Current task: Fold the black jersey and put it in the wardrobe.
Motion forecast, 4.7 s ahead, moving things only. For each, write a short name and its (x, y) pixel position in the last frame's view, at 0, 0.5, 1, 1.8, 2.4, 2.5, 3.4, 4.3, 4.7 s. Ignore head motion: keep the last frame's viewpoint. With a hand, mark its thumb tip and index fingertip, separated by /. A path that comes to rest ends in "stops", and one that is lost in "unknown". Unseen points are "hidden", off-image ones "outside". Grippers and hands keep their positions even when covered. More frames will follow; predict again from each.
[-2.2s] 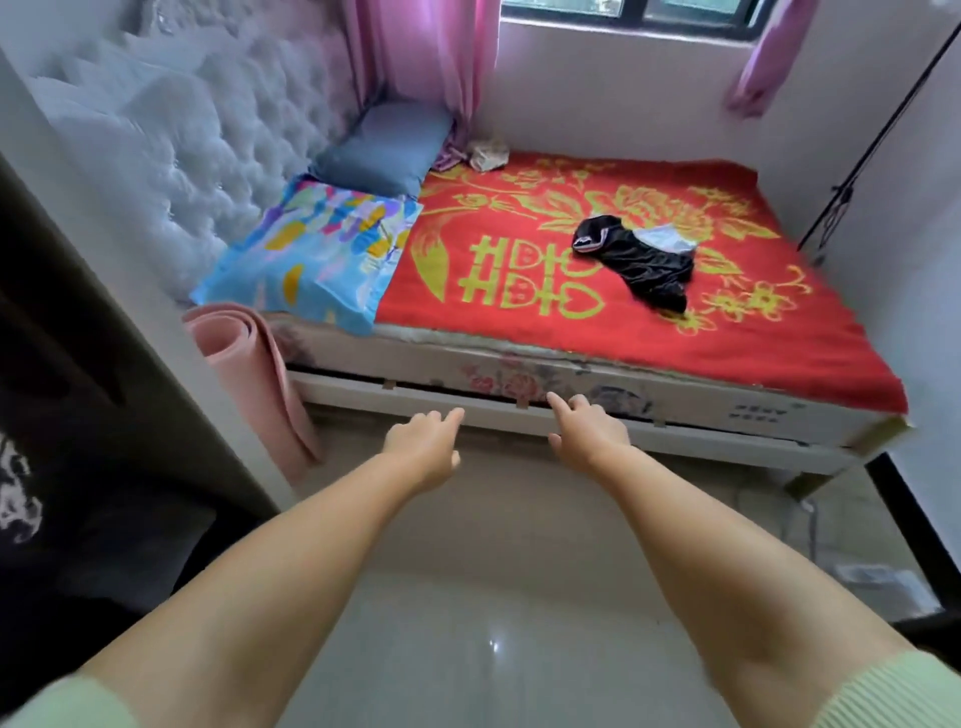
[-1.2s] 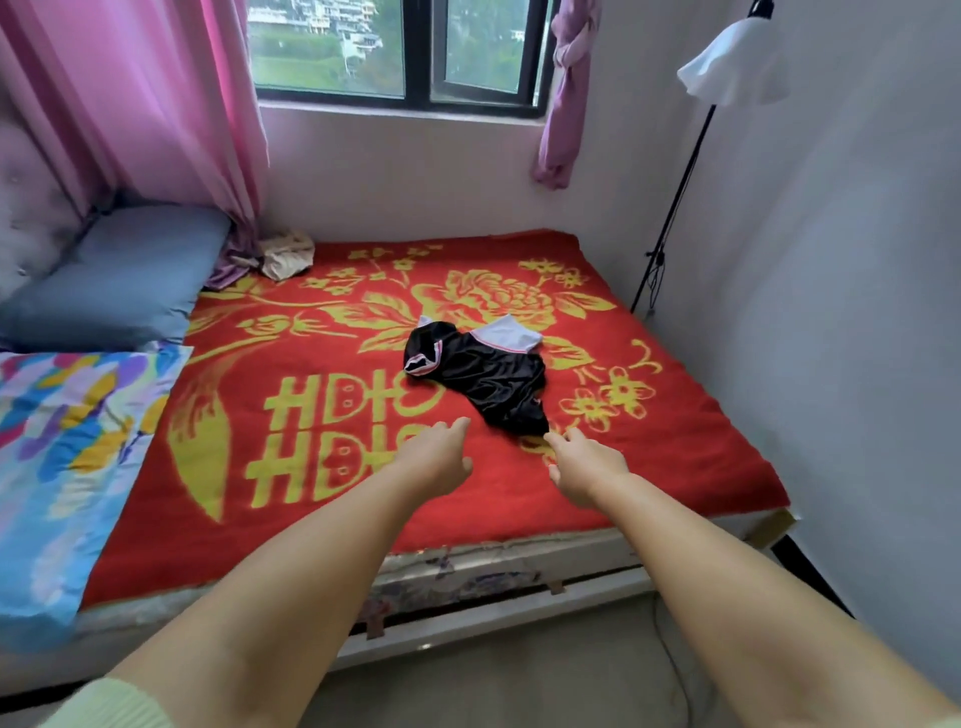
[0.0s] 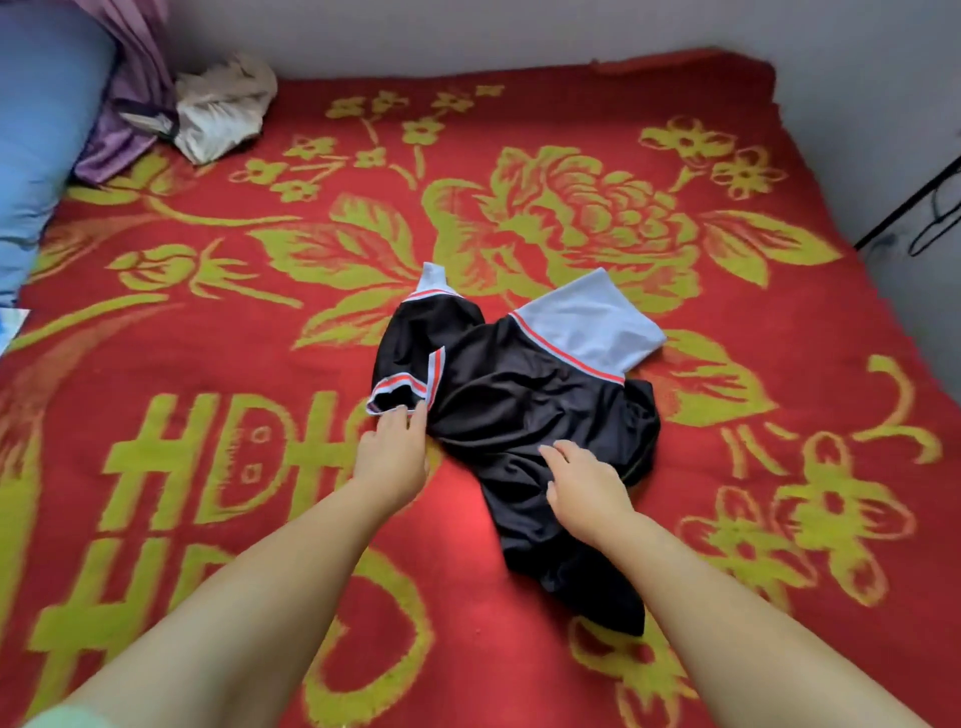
black jersey with white sleeves: (518, 413) (522, 423) (511, 435) (455, 444) outside outside (441, 402) (467, 451) (443, 448)
left hand: (422, 448)/(419, 395) (407, 469)/(405, 467) (320, 447)/(326, 429) (6, 341)/(110, 306) unknown
right hand: (548, 476)/(542, 439) (449, 400)/(428, 386) (537, 306)/(556, 321) (821, 389)/(855, 363) unknown

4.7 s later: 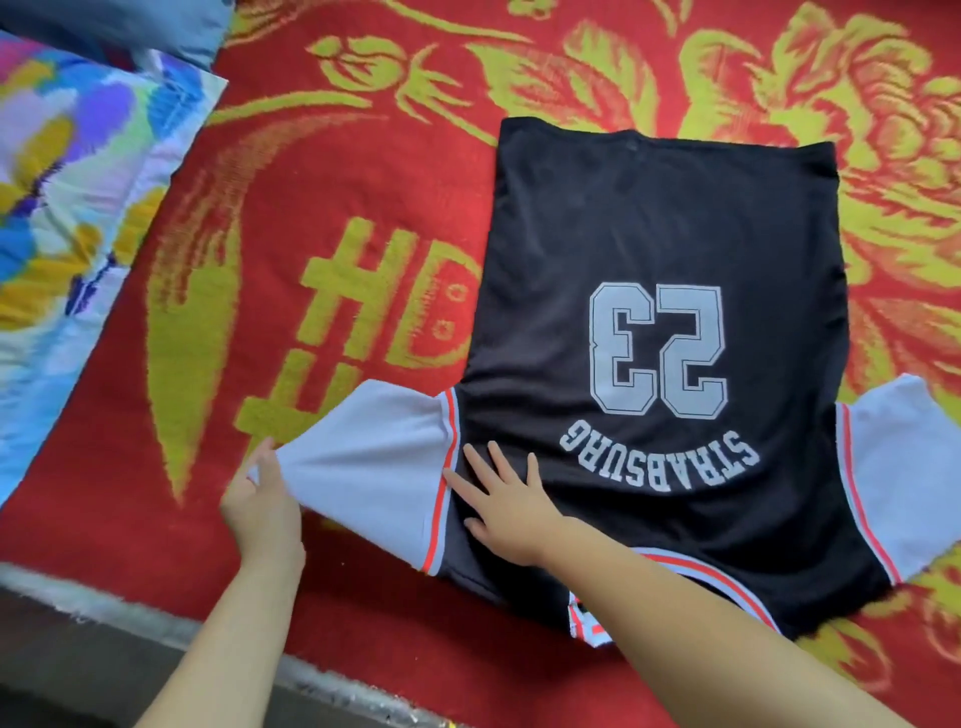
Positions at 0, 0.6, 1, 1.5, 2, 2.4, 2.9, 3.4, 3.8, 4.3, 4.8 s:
black jersey with white sleeves: (658, 368) (647, 370) (633, 369) (658, 377) (673, 385) (659, 383) (654, 407) (673, 437) (679, 339) (647, 309) (650, 436)
left hand: (272, 453)/(276, 439) (616, 491)/(581, 441) (640, 551)/(647, 485) (826, 563)/(814, 500) (769, 640)/(755, 582) (496, 627)/(557, 542) (466, 609)/(533, 566) (473, 601)/(498, 621) (509, 227)/(539, 224) (500, 329)/(459, 330) (485, 500)/(468, 517)
right hand: (468, 514)/(447, 464) (723, 461)/(704, 437) (926, 559)/(936, 548) outside (733, 537)/(716, 486) (835, 694)/(753, 595) (825, 655)/(734, 616) (867, 646)/(777, 639) (875, 244)/(834, 238) (803, 359)/(851, 359) (832, 503)/(861, 482)

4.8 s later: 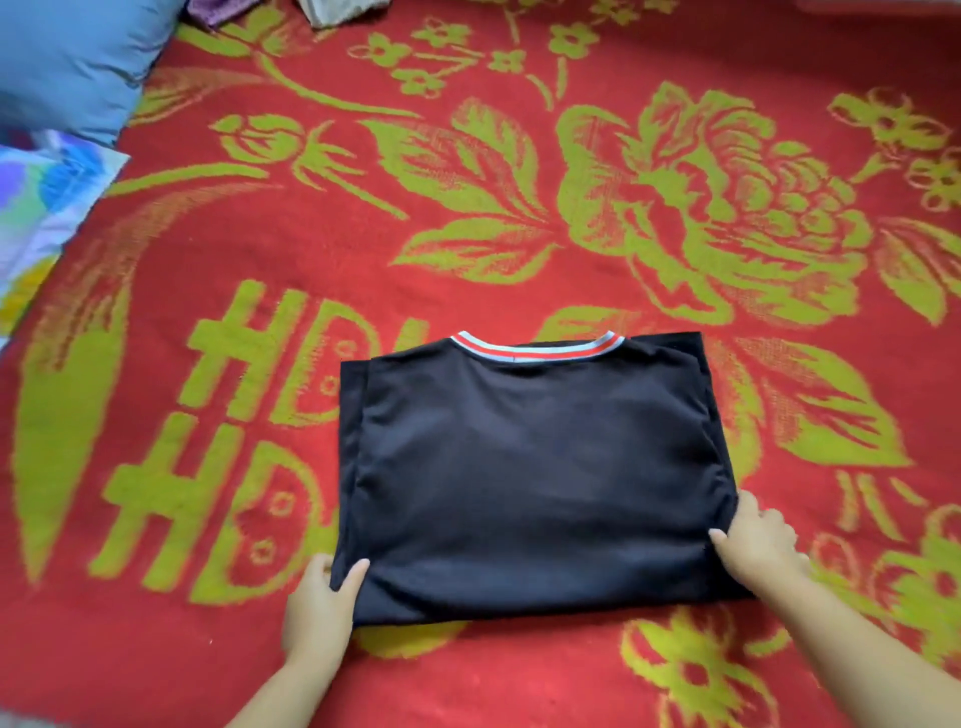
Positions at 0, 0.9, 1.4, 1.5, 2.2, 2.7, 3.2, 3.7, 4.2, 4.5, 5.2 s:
black jersey with white sleeves: (533, 480) (447, 462) (666, 475) (669, 476) (660, 486) (671, 517) (686, 497) (663, 500) (651, 503) (640, 489) outside
left hand: (365, 560)/(346, 580) (415, 569)/(382, 509) (776, 627)/(745, 534) (694, 664)/(680, 570) (533, 582)/(596, 546) (526, 445)/(553, 440) (620, 468)/(610, 420) (575, 451)/(557, 406) (569, 544)/(554, 480) (538, 536)/(580, 473) (268, 712)/(317, 589)
right hand: (710, 535)/(739, 512) (388, 376)/(381, 383) (706, 360)/(733, 317) (701, 435)/(695, 370) (725, 575)/(670, 527) (710, 454)/(692, 434) (679, 447)/(696, 402) (687, 451)/(695, 412) (683, 568)/(682, 500) (670, 538)/(647, 478) (548, 599)/(452, 542)

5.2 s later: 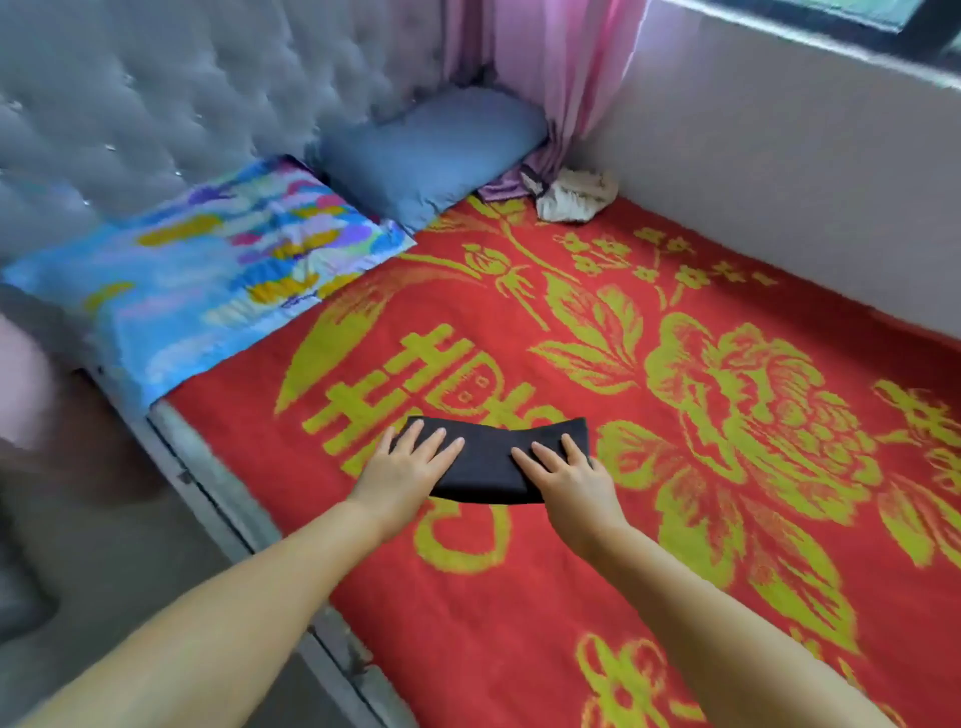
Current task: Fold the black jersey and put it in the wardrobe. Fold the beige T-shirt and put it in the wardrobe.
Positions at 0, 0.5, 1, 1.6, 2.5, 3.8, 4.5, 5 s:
black jersey with white sleeves: (490, 459) outside hidden hidden outside hidden hidden hidden
left hand: (409, 469)/(457, 425) outside unknown
right hand: (547, 488)/(516, 438) outside outside outside outside outside outside outside

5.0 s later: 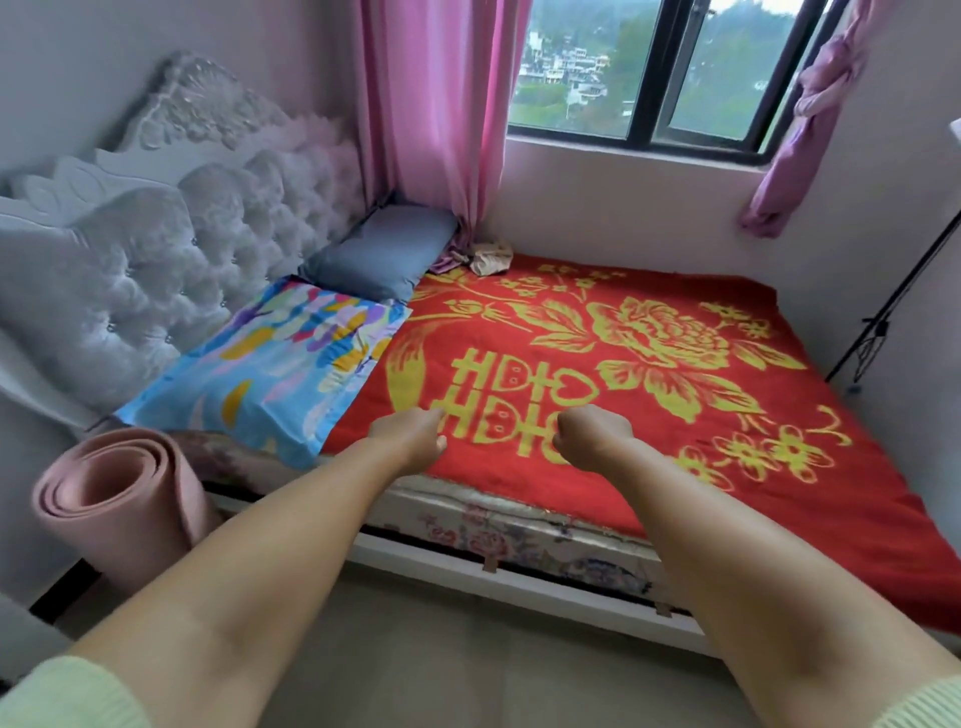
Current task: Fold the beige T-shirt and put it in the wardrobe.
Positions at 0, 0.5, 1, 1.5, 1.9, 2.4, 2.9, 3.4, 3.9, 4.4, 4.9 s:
beige printed T-shirt: (490, 258) (490, 258) (490, 258) (490, 258) (490, 258) (490, 258) (492, 259) (491, 260) (488, 276) (494, 280) (567, 323)
left hand: (445, 431)/(440, 406) (460, 331)/(461, 318) (484, 284)/(482, 279) (481, 288)/(479, 287) (475, 297)/(473, 290) (477, 291)/(478, 282) (481, 273)/(482, 274) (481, 271)/(482, 273) (492, 298)/(488, 302) (512, 284)/(510, 284) (548, 255)/(553, 258)
right hand: (562, 426)/(572, 443) (567, 338)/(572, 352) (575, 293)/(580, 303) (563, 295)/(561, 302) (512, 295)/(514, 291) (506, 308)/(509, 305) (507, 308)/(510, 305) (506, 308)/(509, 305) (508, 307)/(512, 300) (510, 294)/(507, 295) (568, 240)/(562, 243)

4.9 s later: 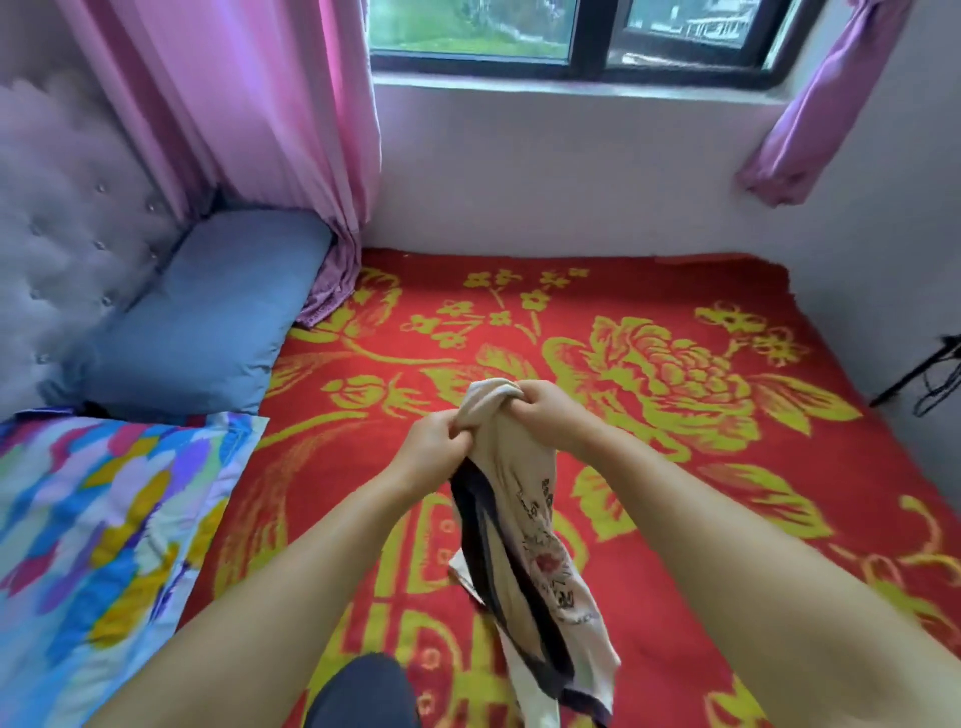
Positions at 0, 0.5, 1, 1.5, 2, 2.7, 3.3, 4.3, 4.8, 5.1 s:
beige printed T-shirt: (526, 548) (553, 650) outside outside outside (836, 722) (829, 692) (814, 570) (863, 626) (735, 549)
left hand: (462, 438)/(474, 446) (553, 431)/(543, 441) (432, 696)/(430, 650) outside (623, 529)/(604, 501) outside outside/(912, 299) (550, 428)/(581, 446) (532, 296)/(529, 303) (503, 240)/(482, 249)
right hand: (503, 399)/(491, 412) (516, 459)/(489, 367) (403, 610)/(383, 664) outside outside (907, 339)/(946, 401) (880, 350)/(887, 382) outside outside outside

